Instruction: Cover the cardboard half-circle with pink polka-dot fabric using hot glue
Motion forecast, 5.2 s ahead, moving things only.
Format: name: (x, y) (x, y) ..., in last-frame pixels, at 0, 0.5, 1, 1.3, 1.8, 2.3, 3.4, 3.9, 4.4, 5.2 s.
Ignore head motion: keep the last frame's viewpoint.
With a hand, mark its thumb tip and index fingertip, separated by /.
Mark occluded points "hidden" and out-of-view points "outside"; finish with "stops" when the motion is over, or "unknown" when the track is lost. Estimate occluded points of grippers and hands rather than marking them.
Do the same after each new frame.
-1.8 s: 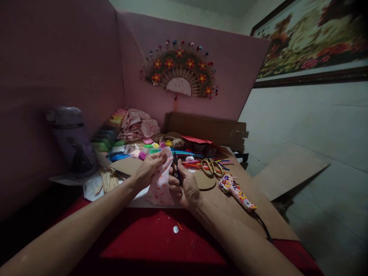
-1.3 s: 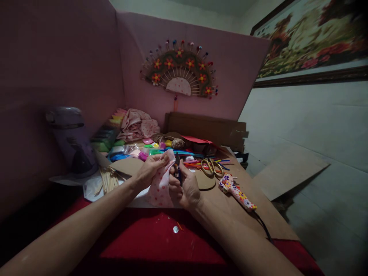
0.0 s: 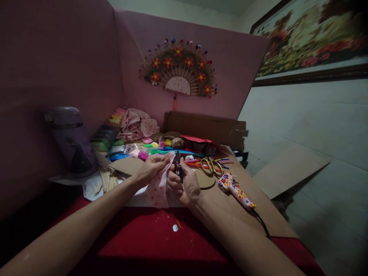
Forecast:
pink polka-dot fabric piece: (159, 183) (158, 184) (158, 185) (158, 186) (158, 179) (158, 175) (158, 175) (159, 175) (162, 171) (174, 167)
small blue-handled snips: (179, 166) (179, 166) (180, 166) (180, 165) (192, 165) hidden hidden (177, 173) stops
left hand: (173, 159)/(171, 167) (174, 161)/(172, 168) (173, 162)/(171, 168) (173, 162)/(171, 170) (166, 150)/(161, 160) (160, 148)/(159, 154) (159, 145)/(158, 155) (159, 144)/(159, 153) unknown
right hand: (182, 155)/(173, 168) (182, 155)/(175, 169) (182, 155)/(175, 167) (183, 153)/(178, 167) (193, 146)/(189, 159) (191, 152)/(192, 152) (188, 158)/(191, 167) (182, 158)/(183, 163) (166, 166)/(171, 166) (184, 155)/(185, 159)

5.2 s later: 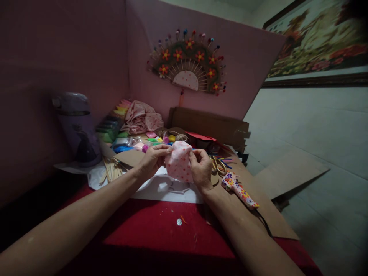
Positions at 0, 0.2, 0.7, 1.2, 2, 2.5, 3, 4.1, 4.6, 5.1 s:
pink polka-dot fabric piece: (179, 162) (180, 163) (182, 164) (178, 168) (182, 166) (201, 157) (192, 163) (179, 168) (178, 169) (176, 162)
pink polka-dot fabric piece: hidden hidden hidden hidden (174, 164) (161, 152) (162, 147) stops
left hand: (173, 150)/(173, 150) (172, 147)/(171, 151) (171, 154)/(176, 149) (176, 154)/(177, 148) (177, 152)/(178, 154) (158, 145)/(157, 142) (164, 145)/(159, 152) (178, 152)/(183, 152) (179, 154)/(185, 153) (170, 147)/(178, 146)
right hand: (191, 151)/(191, 155) (192, 150)/(192, 155) (192, 150)/(192, 155) (182, 155)/(182, 158) (187, 154)/(186, 156) (219, 148)/(216, 150) (207, 148)/(204, 149) (193, 149)/(193, 149) (186, 153)/(185, 155) (187, 154)/(186, 156)

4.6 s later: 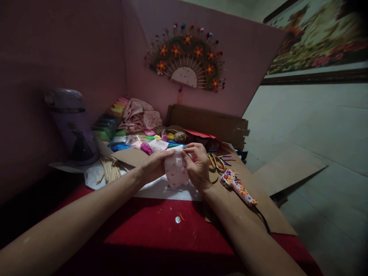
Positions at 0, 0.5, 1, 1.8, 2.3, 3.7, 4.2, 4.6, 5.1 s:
pink polka-dot fabric piece: (177, 167) (174, 160) (175, 159) (176, 163) (175, 163) (166, 151) (165, 152) (167, 157) (168, 164)
cardboard half-circle: (213, 176) (213, 176) (213, 176) (213, 176) (213, 176) (196, 175) (199, 178) (205, 151) (181, 158)
left hand: (177, 152)/(183, 151) (168, 145)/(176, 144) (168, 146)/(175, 144) (172, 148)/(178, 149) (170, 147)/(176, 147) (159, 136)/(163, 135) (159, 136)/(163, 135) unknown
right hand: (184, 151)/(183, 152) (185, 151)/(184, 154) (191, 149)/(190, 151) (195, 146)/(194, 149) (201, 145)/(199, 147) (191, 168)/(191, 172) (197, 180)/(194, 183) (210, 139)/(203, 136) (187, 145)/(179, 141)

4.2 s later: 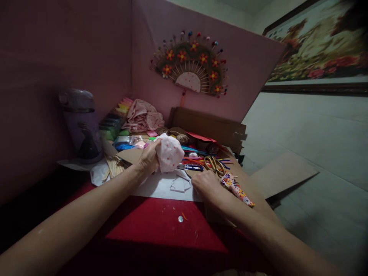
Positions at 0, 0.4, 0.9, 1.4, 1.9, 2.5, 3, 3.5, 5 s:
pink polka-dot fabric piece: (170, 153) (171, 159) (172, 165) (169, 168) (168, 168) (170, 164) (170, 164) (169, 165) (169, 151)
cardboard half-circle: (200, 179) (208, 154) (184, 160) (180, 164) (178, 163) (181, 160) (181, 159) (180, 159) (178, 157)
right hand: (198, 181)/(196, 184) (214, 143)/(207, 140) (191, 148)/(183, 144) (192, 151)/(187, 146) (187, 151)/(187, 151) (190, 150)/(189, 150) (190, 149)/(190, 149) (190, 149)/(189, 149) (191, 146)/(189, 150)

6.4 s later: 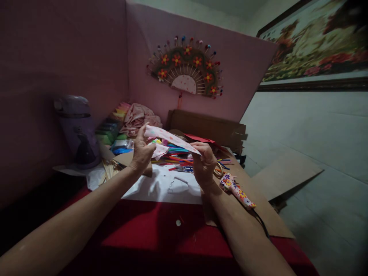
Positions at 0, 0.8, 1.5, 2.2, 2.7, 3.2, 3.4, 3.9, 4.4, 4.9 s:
pink polka-dot fabric piece: (171, 140) (176, 142) (174, 143) (175, 145) (156, 136) (175, 139) (179, 138) stops
cardboard half-circle: (173, 143) (165, 144) (164, 144) (167, 150) (163, 148) (173, 159) stops
left hand: (160, 144)/(156, 125) (164, 140)/(170, 138) (163, 141)/(168, 140) (166, 145)/(172, 140) (164, 143)/(172, 140) (175, 156)/(179, 149) (175, 156)/(179, 148) (176, 156)/(179, 151) (167, 142)/(178, 144) (170, 146)/(178, 145)
right hand: (194, 151)/(192, 151) (173, 157)/(174, 159) (172, 158)/(174, 161) (179, 155)/(178, 155) (175, 162)/(170, 154) (184, 149)/(182, 153) (183, 150)/(183, 145) (178, 153)/(180, 152) (179, 153)/(181, 155) (180, 153)/(182, 157)

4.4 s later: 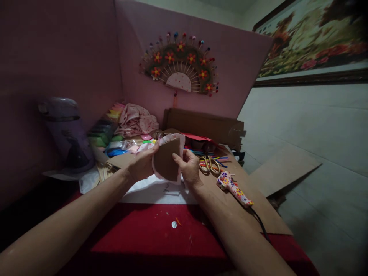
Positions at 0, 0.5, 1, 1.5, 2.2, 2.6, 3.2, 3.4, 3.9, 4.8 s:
pink polka-dot fabric piece: (175, 140) (175, 139) (171, 138) (169, 138) (170, 140) (175, 143) (171, 145) (170, 146) (169, 148) (175, 158)
left hand: (161, 143)/(172, 144) (164, 147)/(172, 145) (166, 150)/(171, 141) (161, 144)/(172, 145) (168, 152)/(173, 148) (167, 155)/(173, 151) (168, 157)/(173, 153) (169, 158)/(174, 156) (170, 158)/(174, 156) (162, 147)/(167, 143)
right hand: (174, 154)/(175, 155) (174, 153)/(177, 157) (176, 152)/(179, 153) (177, 151)/(178, 155) (176, 150)/(178, 155) (189, 143)/(174, 149) (179, 150)/(181, 150) (179, 151)/(180, 146) (179, 151)/(179, 149) (185, 144)/(169, 160)

